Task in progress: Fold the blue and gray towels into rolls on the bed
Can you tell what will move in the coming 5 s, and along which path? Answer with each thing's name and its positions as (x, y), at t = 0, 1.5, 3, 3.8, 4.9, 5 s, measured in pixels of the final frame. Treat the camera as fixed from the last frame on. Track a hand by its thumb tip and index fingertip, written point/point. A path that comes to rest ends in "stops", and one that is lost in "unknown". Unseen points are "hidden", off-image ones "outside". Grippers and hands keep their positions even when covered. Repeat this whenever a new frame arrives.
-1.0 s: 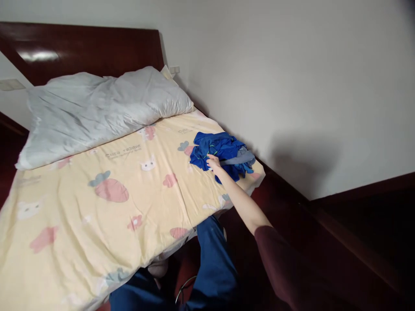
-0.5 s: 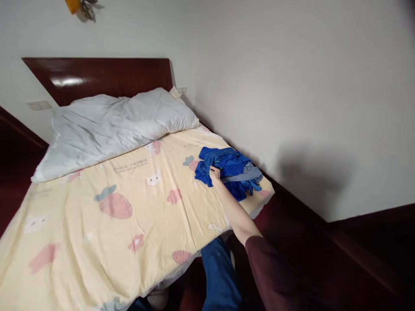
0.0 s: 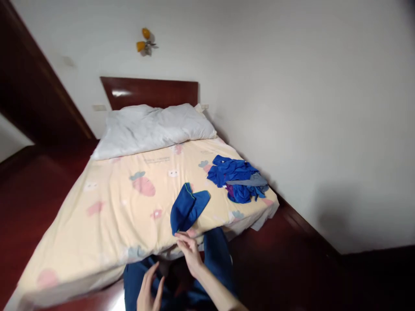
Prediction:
blue towel with green trim: (188, 208) (196, 267) (138, 297) (150, 215) (147, 173) (148, 174)
left hand: (163, 276)/(162, 261) (182, 268)/(184, 269) outside (27, 247)/(34, 240) (51, 187)/(60, 181) (57, 192)/(66, 186)
right hand: (178, 239)/(175, 234) (226, 248)/(217, 241) (229, 260)/(229, 265) (230, 189)/(228, 188) (214, 156)/(213, 154) (214, 159)/(212, 157)

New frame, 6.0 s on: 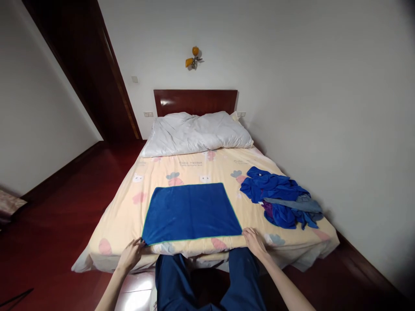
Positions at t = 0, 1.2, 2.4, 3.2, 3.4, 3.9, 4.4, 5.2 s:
blue towel with green trim: (191, 213) (192, 212) (193, 212) (192, 212) (191, 211) (189, 212) (190, 209) (193, 203)
right hand: (247, 235)/(241, 236) (214, 185)/(218, 181) (237, 253)/(236, 241) (239, 251)/(235, 241) (232, 232)/(228, 228) (193, 184)/(191, 183) (190, 182)/(190, 182) (191, 175)/(193, 174)

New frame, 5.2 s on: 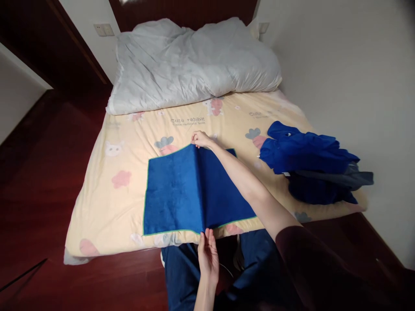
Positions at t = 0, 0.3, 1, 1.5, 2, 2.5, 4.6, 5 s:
blue towel with green trim: (198, 188) (199, 192) (210, 239) (245, 263) (289, 307) (258, 310) (206, 199) (206, 198)
left hand: (204, 236)/(202, 232) (189, 242)/(190, 242) outside unknown
right hand: (189, 144)/(192, 141) (200, 131)/(207, 129) outside/(370, 137) unknown

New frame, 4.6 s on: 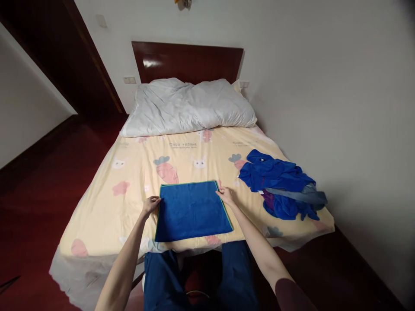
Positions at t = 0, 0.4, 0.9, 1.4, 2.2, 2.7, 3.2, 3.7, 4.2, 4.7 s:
left hand: (164, 197)/(160, 199) (162, 188)/(162, 189) (163, 185)/(163, 185) (162, 181)/(161, 181) (179, 198)/(177, 188) (176, 226)/(174, 213) (164, 268)/(160, 252) (153, 252)/(154, 245) (158, 235)/(158, 239) (152, 242)/(156, 237)
right hand: (215, 191)/(217, 191) (215, 182)/(216, 185) (218, 182)/(217, 182) (216, 178)/(216, 178) (200, 193)/(201, 183) (212, 219)/(213, 206) (226, 244)/(230, 230) (232, 233)/(231, 225) unknown

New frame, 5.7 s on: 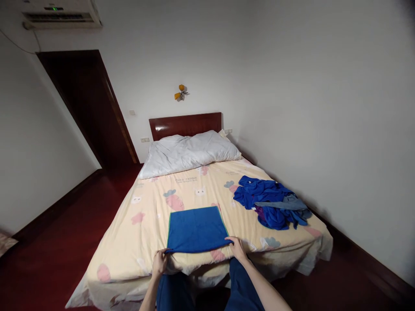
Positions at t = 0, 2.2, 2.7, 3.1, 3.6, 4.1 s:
blue towel with green trim: (196, 230) (198, 233) (198, 233) (198, 233) (198, 234) (200, 240)
left hand: (167, 254)/(171, 250) (167, 250)/(167, 252) (169, 248)/(169, 248) (176, 259)/(180, 248) (172, 256)/(177, 246) (165, 270)/(173, 254)
right hand: (231, 244)/(225, 239) (229, 233)/(229, 239) (229, 234)/(230, 238) (227, 246)/(222, 237) (230, 242)/(223, 237) (238, 251)/(229, 241)

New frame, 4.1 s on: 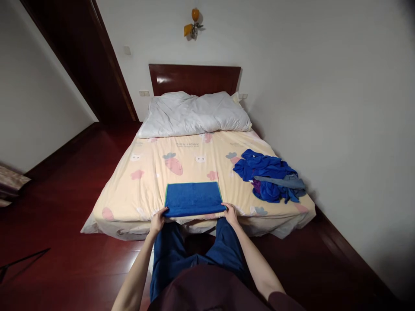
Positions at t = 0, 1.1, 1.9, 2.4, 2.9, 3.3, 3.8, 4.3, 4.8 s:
left hand: (161, 219)/(168, 208) (164, 207)/(164, 207) (164, 206)/(164, 207) (165, 207)/(164, 209) (167, 212)/(169, 207) (167, 216)/(172, 205) (164, 217)/(170, 209) (163, 214)/(166, 210) (165, 209)/(164, 208)
right hand: (227, 212)/(221, 204) (225, 204)/(225, 209) unknown

